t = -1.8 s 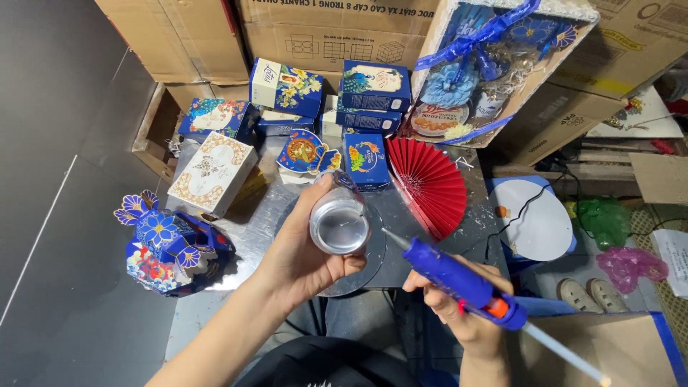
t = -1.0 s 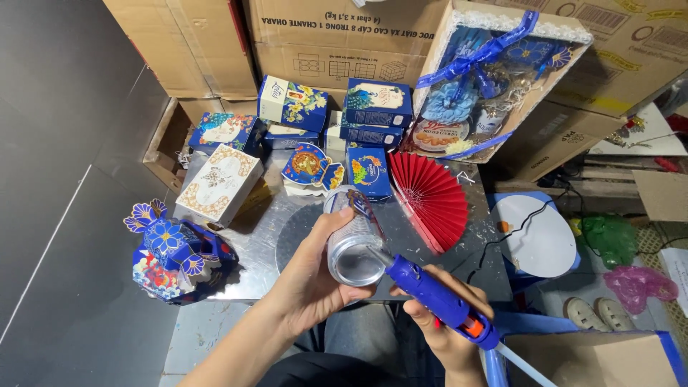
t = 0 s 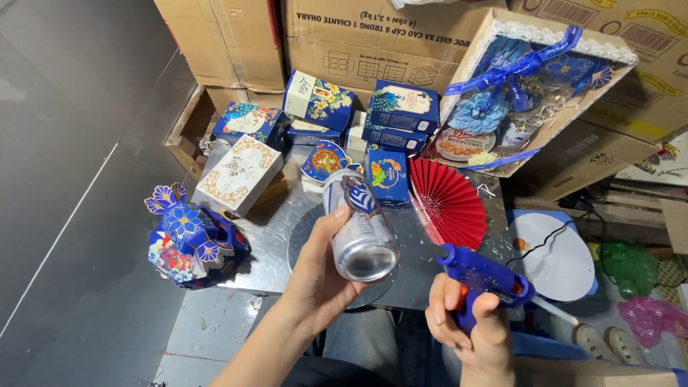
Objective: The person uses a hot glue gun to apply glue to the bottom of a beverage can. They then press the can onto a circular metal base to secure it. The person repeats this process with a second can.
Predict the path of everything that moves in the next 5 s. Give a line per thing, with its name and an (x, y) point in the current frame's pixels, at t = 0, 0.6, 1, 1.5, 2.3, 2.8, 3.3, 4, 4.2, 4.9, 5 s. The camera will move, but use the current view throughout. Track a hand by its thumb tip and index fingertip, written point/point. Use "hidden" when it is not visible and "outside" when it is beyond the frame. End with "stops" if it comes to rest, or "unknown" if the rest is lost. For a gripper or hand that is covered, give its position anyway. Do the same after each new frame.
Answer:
silver Tiger beer can: (360, 226) (371, 234) (378, 234) (381, 235) (397, 241) (395, 244) (393, 243) (371, 216) (367, 224) (382, 236) (381, 237)
blue hot glue gun: (482, 277) (478, 294) (484, 297) (483, 298) (490, 296) (483, 297) (481, 297) (505, 308) (507, 312) (497, 312) (498, 307)
left hand: (351, 214)/(374, 213) (359, 229)/(390, 221) (369, 231)/(400, 225) (369, 227)/(397, 223) (387, 213)/(414, 231) (390, 212)/(409, 232) (388, 209)/(408, 234) (363, 228)/(380, 216) (372, 251)/(381, 227) (379, 260)/(393, 229) (379, 261)/(388, 226)
right hand: (485, 300)/(444, 304) (475, 317)/(433, 313) (475, 318)/(435, 316) (474, 320)/(435, 317) (482, 323)/(442, 314) (473, 324)/(437, 316) (471, 325)/(435, 319) (488, 327)/(456, 318) (484, 331)/(460, 318) (477, 334)/(450, 321) (479, 328)/(450, 317)

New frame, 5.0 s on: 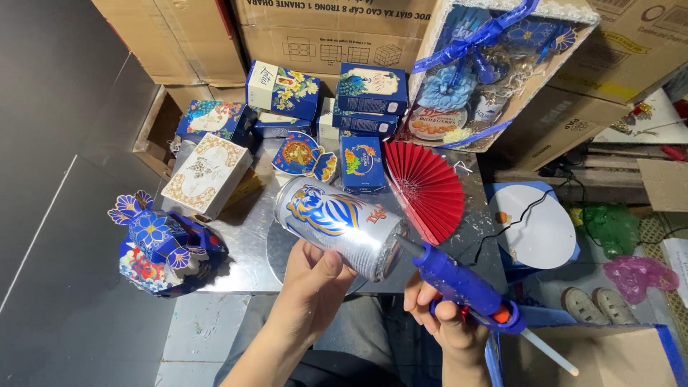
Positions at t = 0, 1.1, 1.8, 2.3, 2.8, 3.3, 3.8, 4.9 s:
silver Tiger beer can: (341, 228) (329, 228) (323, 228) (322, 228) (322, 227) (326, 220) (328, 213) (312, 223)
blue hot glue gun: (463, 288) (450, 301) (449, 300) (448, 298) (449, 293) (443, 280) (441, 269) (442, 308)
left hand: (336, 254)/(351, 216) (335, 261)/(348, 217) (337, 262)/(345, 215) (339, 261)/(346, 207) (337, 259)/(351, 204) (338, 251)/(351, 209) (334, 227)/(339, 232) (303, 246)/(327, 216)
right hand: (444, 312)/(420, 301) (431, 324)/(409, 313) (428, 322)/(405, 312) (427, 320)/(403, 309) (429, 315)/(404, 306) (434, 316)/(404, 301) (405, 280)/(395, 294) (448, 287)/(408, 306)

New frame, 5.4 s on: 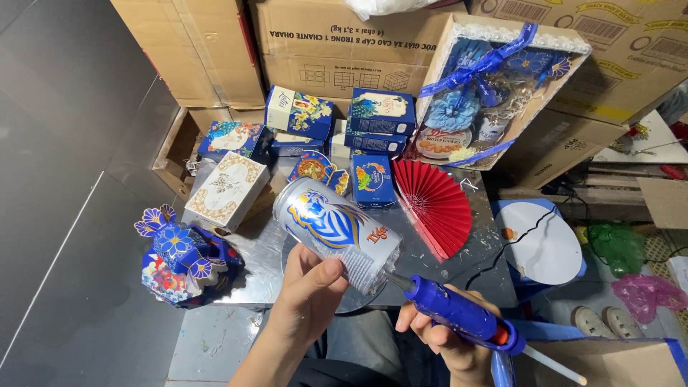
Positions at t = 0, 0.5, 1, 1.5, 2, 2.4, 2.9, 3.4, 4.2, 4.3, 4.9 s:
silver Tiger beer can: (337, 234) (332, 227) (353, 233) (363, 243) (353, 239) (358, 244) (358, 243) (348, 236) stops
blue hot glue gun: (460, 313) (459, 302) (465, 280) (455, 285) (445, 288) (446, 290) (445, 292) (453, 277) (458, 308) (462, 301) (448, 319)
left hand: (340, 264)/(353, 232) (341, 259)/(348, 229) (331, 232)/(361, 222) (340, 228)/(371, 235) (333, 225)/(361, 229) (338, 226)/(368, 235) (338, 225)/(366, 235) (341, 246)/(363, 229) (348, 253)/(352, 233) (348, 254)/(354, 231) (341, 250)/(338, 260)
right hand: (444, 299)/(438, 309) (442, 306)/(422, 310) (458, 298)/(430, 306) (439, 304)/(418, 306) (427, 307)/(408, 307) (426, 310)/(408, 308) (425, 310)/(407, 308) (432, 287)/(415, 290) (450, 311)/(418, 306) (435, 313)/(416, 311) (443, 299)/(404, 307)

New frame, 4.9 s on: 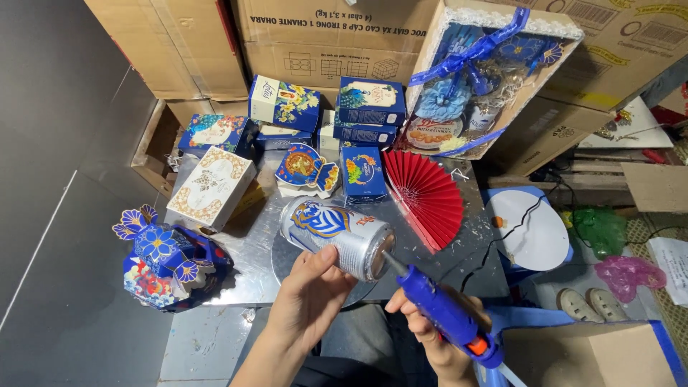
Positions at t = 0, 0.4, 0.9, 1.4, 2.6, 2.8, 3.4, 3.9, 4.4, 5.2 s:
silver Tiger beer can: (337, 236) (347, 247) (237, 240) (343, 238) (339, 253) (339, 255) (339, 276) (346, 277) stops
blue hot glue gun: (444, 314) (448, 274) (534, 276) (435, 274) (394, 308) (394, 308) (406, 321) (416, 317) stops
left hand: (333, 250)/(330, 260) (328, 246)/(361, 230) (219, 242)/(250, 224) (312, 221)/(348, 241) (323, 232)/(345, 259) (322, 233)/(346, 260) (336, 246)/(352, 273) (341, 246)/(356, 274) stops
right hand: (438, 295)/(399, 303) (425, 281)/(416, 275) (510, 273)/(508, 270) (417, 279)/(405, 283) (378, 309)/(384, 324) (377, 309)/(387, 331) (384, 325)/(381, 348) (393, 326)/(387, 329) stops

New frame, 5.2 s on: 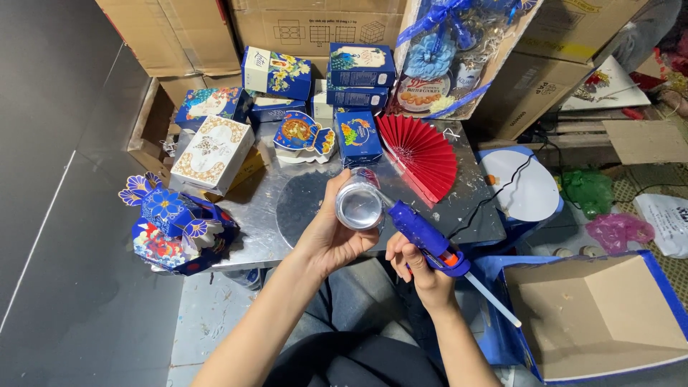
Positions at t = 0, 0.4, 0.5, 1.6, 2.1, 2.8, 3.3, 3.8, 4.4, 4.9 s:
silver Tiger beer can: (359, 200) (358, 202) (360, 203) (359, 206) (348, 212) (347, 210) (342, 202) (316, 183) (296, 195) (352, 206)
blue hot glue gun: (425, 236) (427, 241) (429, 238) (434, 235) (422, 252) (424, 239) (437, 249) (478, 211) (475, 204) (471, 206)
left hand: (354, 168)/(369, 199) (352, 170)/(366, 202) (353, 172)/(366, 205) (355, 176)/(366, 210) (346, 183)/(354, 217) (353, 178)/(350, 213) (346, 170)/(345, 207) (313, 165)/(314, 197) (298, 185)/(295, 203) (361, 225)/(339, 200)
right hand: (404, 243)/(396, 253) (406, 248)/(398, 255) (409, 244)/(400, 251) (420, 245)/(406, 255) (400, 261)/(404, 274) (407, 251)/(417, 257) (411, 262)/(414, 268) (462, 222)/(456, 236) (463, 212)/(483, 211) (340, 226)/(357, 169)

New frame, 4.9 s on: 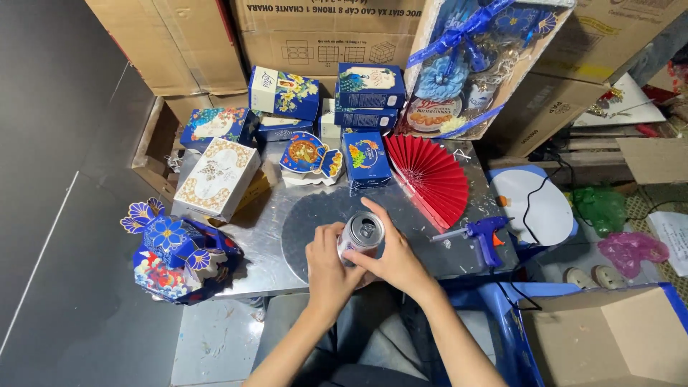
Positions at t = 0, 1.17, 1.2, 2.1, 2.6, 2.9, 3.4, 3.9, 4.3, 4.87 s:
silver Tiger beer can: (360, 239) (356, 194) (353, 194) (334, 211) (338, 195) (334, 206) (336, 199) (339, 207) (335, 207) (332, 200)
round metallic base: (333, 240) (347, 263) (346, 263) (345, 249) stops
left hand: (369, 257)/(347, 231) (333, 257)/(326, 231) (333, 256)/(325, 230) (337, 246)/(317, 222) stops
right hand: (348, 262)/(366, 200) (358, 178)/(375, 169) (352, 181)/(371, 169) (321, 210)/(344, 185) (324, 198)/(346, 172) (324, 209)/(340, 183) (323, 203)/(341, 178) (328, 209)/(343, 184) (326, 209)/(339, 183) (322, 203)/(336, 176)

